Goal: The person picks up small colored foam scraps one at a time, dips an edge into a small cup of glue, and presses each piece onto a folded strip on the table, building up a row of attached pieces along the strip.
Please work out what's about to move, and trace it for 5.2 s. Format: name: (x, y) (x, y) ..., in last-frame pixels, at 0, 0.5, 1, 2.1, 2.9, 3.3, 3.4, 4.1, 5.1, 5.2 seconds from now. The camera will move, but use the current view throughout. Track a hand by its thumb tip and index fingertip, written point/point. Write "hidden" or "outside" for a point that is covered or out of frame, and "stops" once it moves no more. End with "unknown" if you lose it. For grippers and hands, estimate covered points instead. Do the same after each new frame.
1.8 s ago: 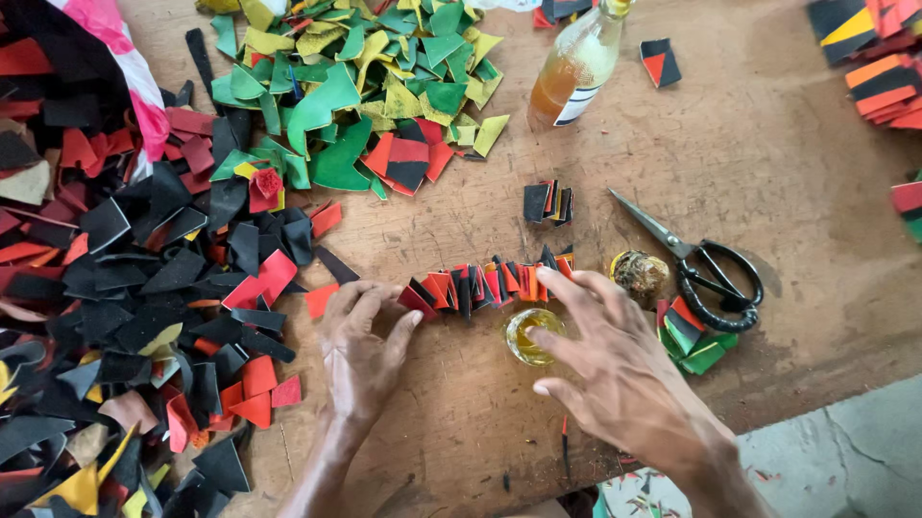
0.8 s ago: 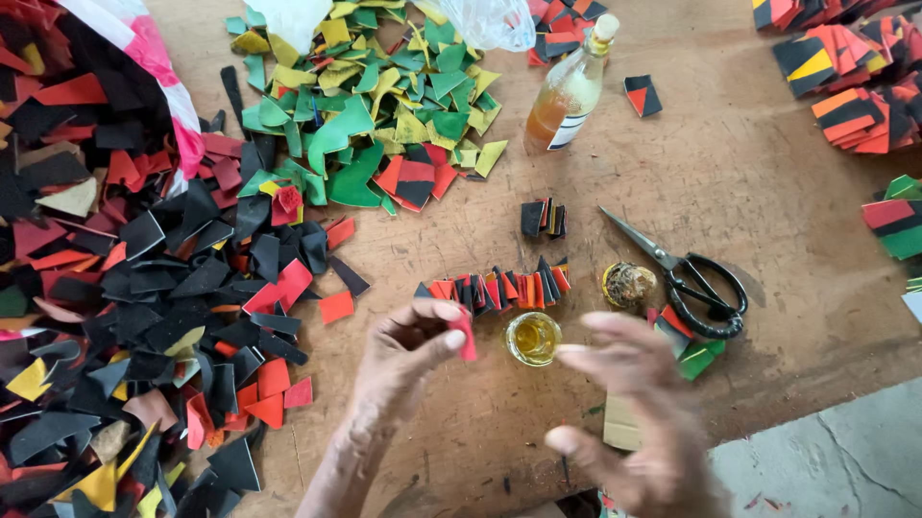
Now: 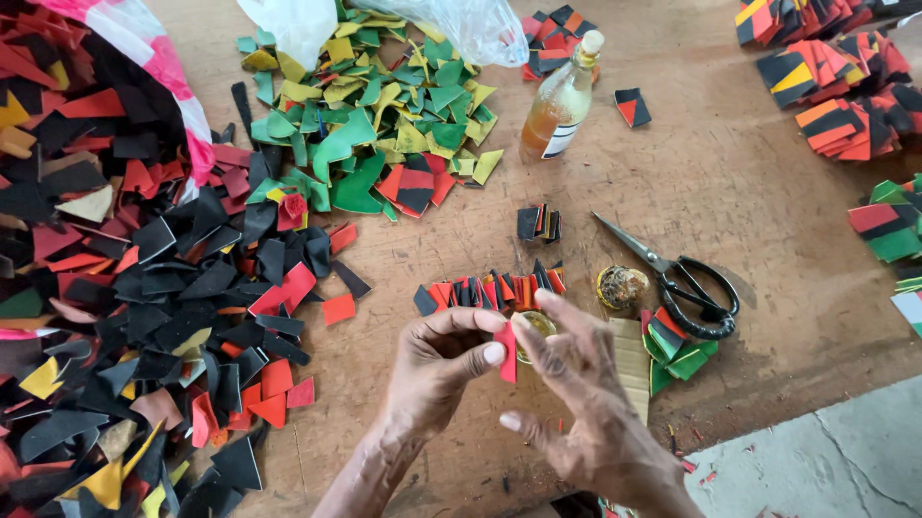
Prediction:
pinkish-red foam piece: (507, 353) (517, 349) (510, 242) (521, 225) stops
small black foam piece: (424, 301) (424, 301) hidden hidden (413, 319) (469, 330) (482, 332) (507, 340) (501, 239) (508, 233)
left hand: (495, 351)/(496, 326) (507, 347)/(507, 323) (502, 259)/(503, 249) (446, 282)/(444, 266) (409, 325)/(399, 307) (461, 339)/(460, 316) (473, 342)/(472, 316) (499, 344)/(499, 319) (489, 253)/(494, 242) (495, 244)/(505, 235)
right hand: (505, 421)/(519, 330) (509, 404)/(529, 306) (560, 410)/(563, 361) (552, 404)/(551, 342) (552, 393)/(548, 351) (582, 402)/(620, 341) (542, 432)/(553, 352) (510, 405)/(525, 320) (556, 409)/(559, 362) (565, 401)/(567, 354)

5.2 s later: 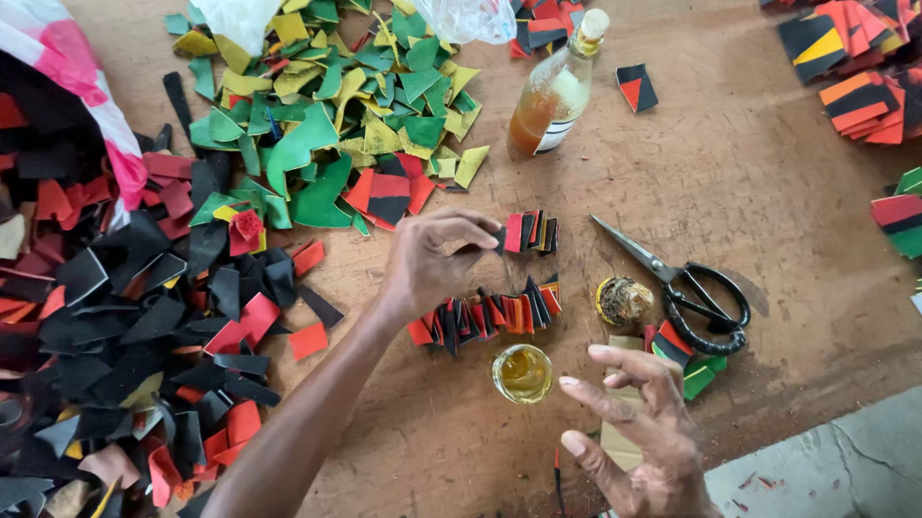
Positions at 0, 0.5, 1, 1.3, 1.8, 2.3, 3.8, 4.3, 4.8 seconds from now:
orange-red foam piece: (419, 332) (419, 332) (419, 332) (419, 332) (419, 332) (412, 327) (452, 373) (471, 381) (481, 377)
left hand: (485, 249)/(496, 240) (493, 254)/(503, 244) (493, 242)/(521, 197) (497, 249)/(515, 205) (465, 277)/(475, 244) (423, 343)/(409, 300) (439, 360)/(440, 336) (464, 365)/(465, 341) (471, 365)/(472, 341)
right hand: (566, 437)/(568, 385) (583, 393)/(597, 340) (573, 274)/(561, 181) (564, 256)/(539, 173) (565, 290)/(558, 213) (529, 426)/(519, 363) (504, 493)/(508, 383) (501, 472)/(495, 407) (486, 459)/(494, 372)

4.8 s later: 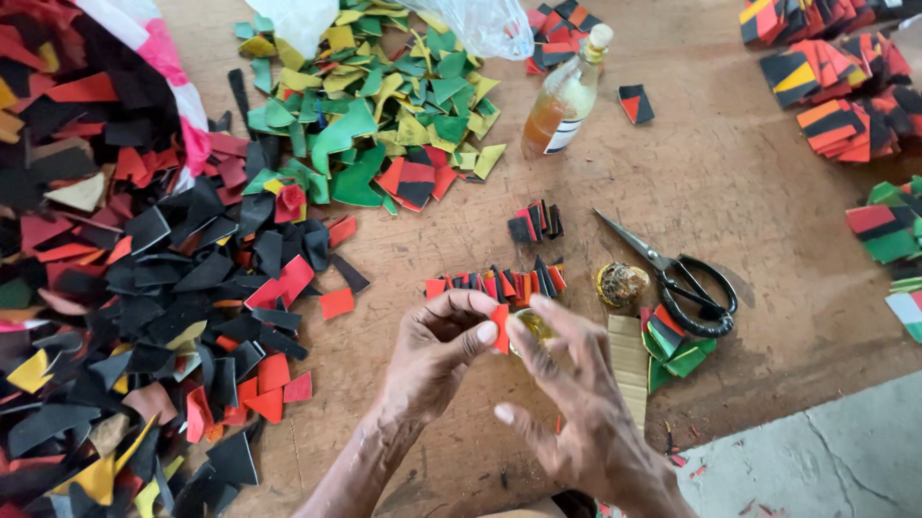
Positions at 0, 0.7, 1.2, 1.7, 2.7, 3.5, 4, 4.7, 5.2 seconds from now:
orange-red foam piece: (500, 328) (511, 237) (519, 232) stops
orange-red foam rectangle: (434, 288) (434, 288) (434, 288) (434, 291) (434, 297) (478, 331) (497, 332) (492, 302) (509, 231)
left hand: (487, 330)/(488, 311) (494, 253)/(506, 241) (503, 252)/(516, 243) (461, 262)/(469, 252) (438, 311)/(431, 293) (469, 332)/(474, 312) (486, 331)/(490, 310) (486, 305)/(484, 286) (492, 251)/(501, 243)
right hand: (500, 411)/(512, 323) (565, 402)/(573, 345) (579, 388)/(590, 332) (567, 394)/(575, 334) (551, 386)/(546, 343) (504, 428)/(513, 333) (500, 407)/(522, 318) (488, 417)/(504, 337) (587, 389)/(604, 330)

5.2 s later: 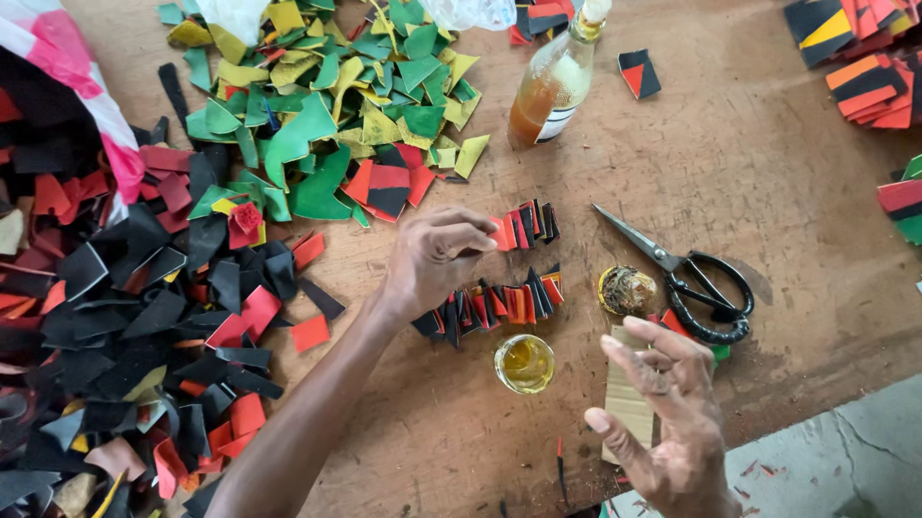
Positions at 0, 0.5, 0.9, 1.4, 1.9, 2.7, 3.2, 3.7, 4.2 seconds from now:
wide black foam piece: (425, 325) (425, 325) (425, 325) (411, 328) (414, 345) (478, 366) (493, 363) (458, 303) (480, 226)
left hand: (482, 251)/(491, 243) (474, 260)/(498, 246) (424, 305)/(417, 280) (423, 326)/(403, 314) (417, 334)/(395, 316) (475, 356)/(474, 320) (486, 356)/(484, 320) (454, 297)/(448, 274) (471, 230)/(469, 221)
right hand: (592, 413)/(609, 346) (594, 406)/(608, 345) (548, 436)/(545, 366) (521, 400)/(515, 349) (572, 417)/(589, 377) (504, 447)/(506, 372) (491, 448)/(512, 361) (501, 466)/(503, 394) (605, 412)/(626, 347)

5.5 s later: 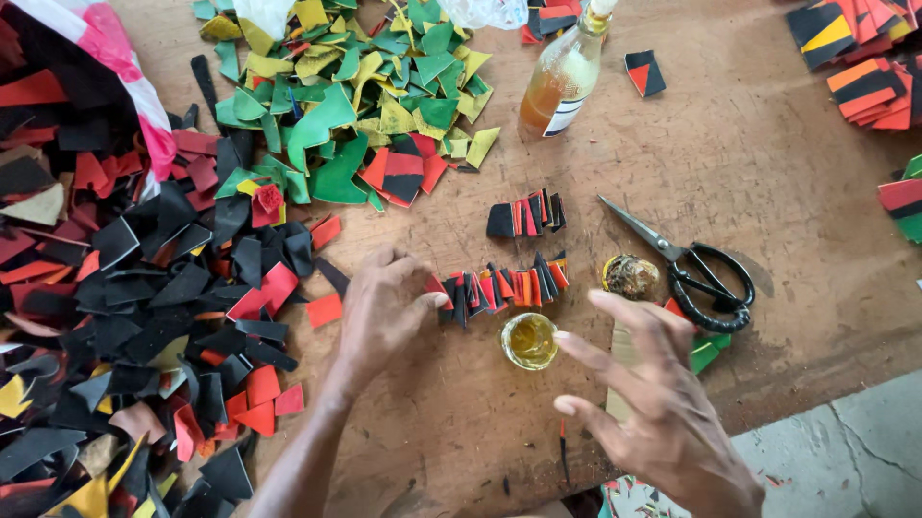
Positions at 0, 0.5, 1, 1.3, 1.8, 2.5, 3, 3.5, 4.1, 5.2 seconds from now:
long orange-red foam piece: (436, 291) (441, 304) (438, 304) (477, 332) (500, 349) (509, 353) (498, 342) (486, 340) (488, 335) (475, 285)
left hand: (442, 301)/(434, 282) (441, 301)/(434, 291) (432, 303)/(422, 288) (459, 325)/(463, 304) (486, 341)/(490, 314) (495, 343)/(497, 314) (488, 339)/(492, 312) (478, 343)/(477, 316) (478, 337)/(481, 310) (470, 290)/(464, 262)
right hand: (563, 409)/(560, 343) (524, 380)/(520, 330) (570, 422)/(571, 373) (559, 442)/(583, 356) (516, 419)/(519, 344) (507, 392)/(521, 322) (523, 394)/(520, 345) (575, 386)/(557, 347) (535, 391)/(545, 328) (524, 432)/(521, 375)

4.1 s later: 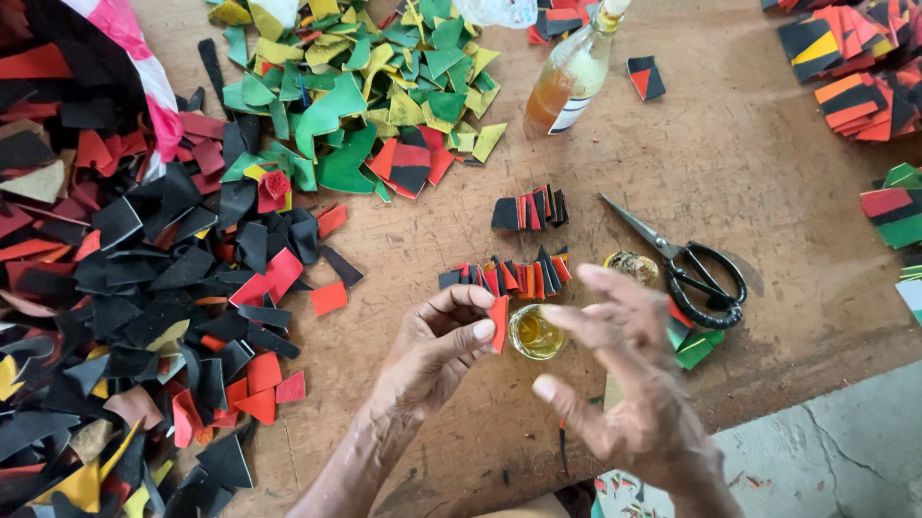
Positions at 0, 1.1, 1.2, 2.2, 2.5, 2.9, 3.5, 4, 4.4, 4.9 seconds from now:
long orange-red foam piece: (497, 324) (483, 276) (485, 256) (503, 209) stops
narrow black foam piece: (448, 279) (448, 279) (448, 279) (448, 279) (448, 279) (438, 287) (470, 319) (516, 349) (515, 332) (530, 354)
left hand: (483, 328)/(485, 302) (475, 282)/(470, 254) (477, 269)/(475, 249) (452, 238)/(470, 226) (449, 308)/(448, 271) (445, 308)/(438, 285) (454, 320)/(454, 295) (488, 336)/(491, 310) (487, 325)/(489, 297) (502, 342)/(504, 314)
right hand: (540, 381)/(553, 318) (528, 421)/(527, 365) (543, 412)/(544, 358) (556, 401)/(555, 338) (533, 389)/(524, 330) (546, 382)/(545, 339) (566, 439)/(586, 353) (515, 423)/(523, 331) (509, 419)/(517, 349) (512, 386)/(533, 310)

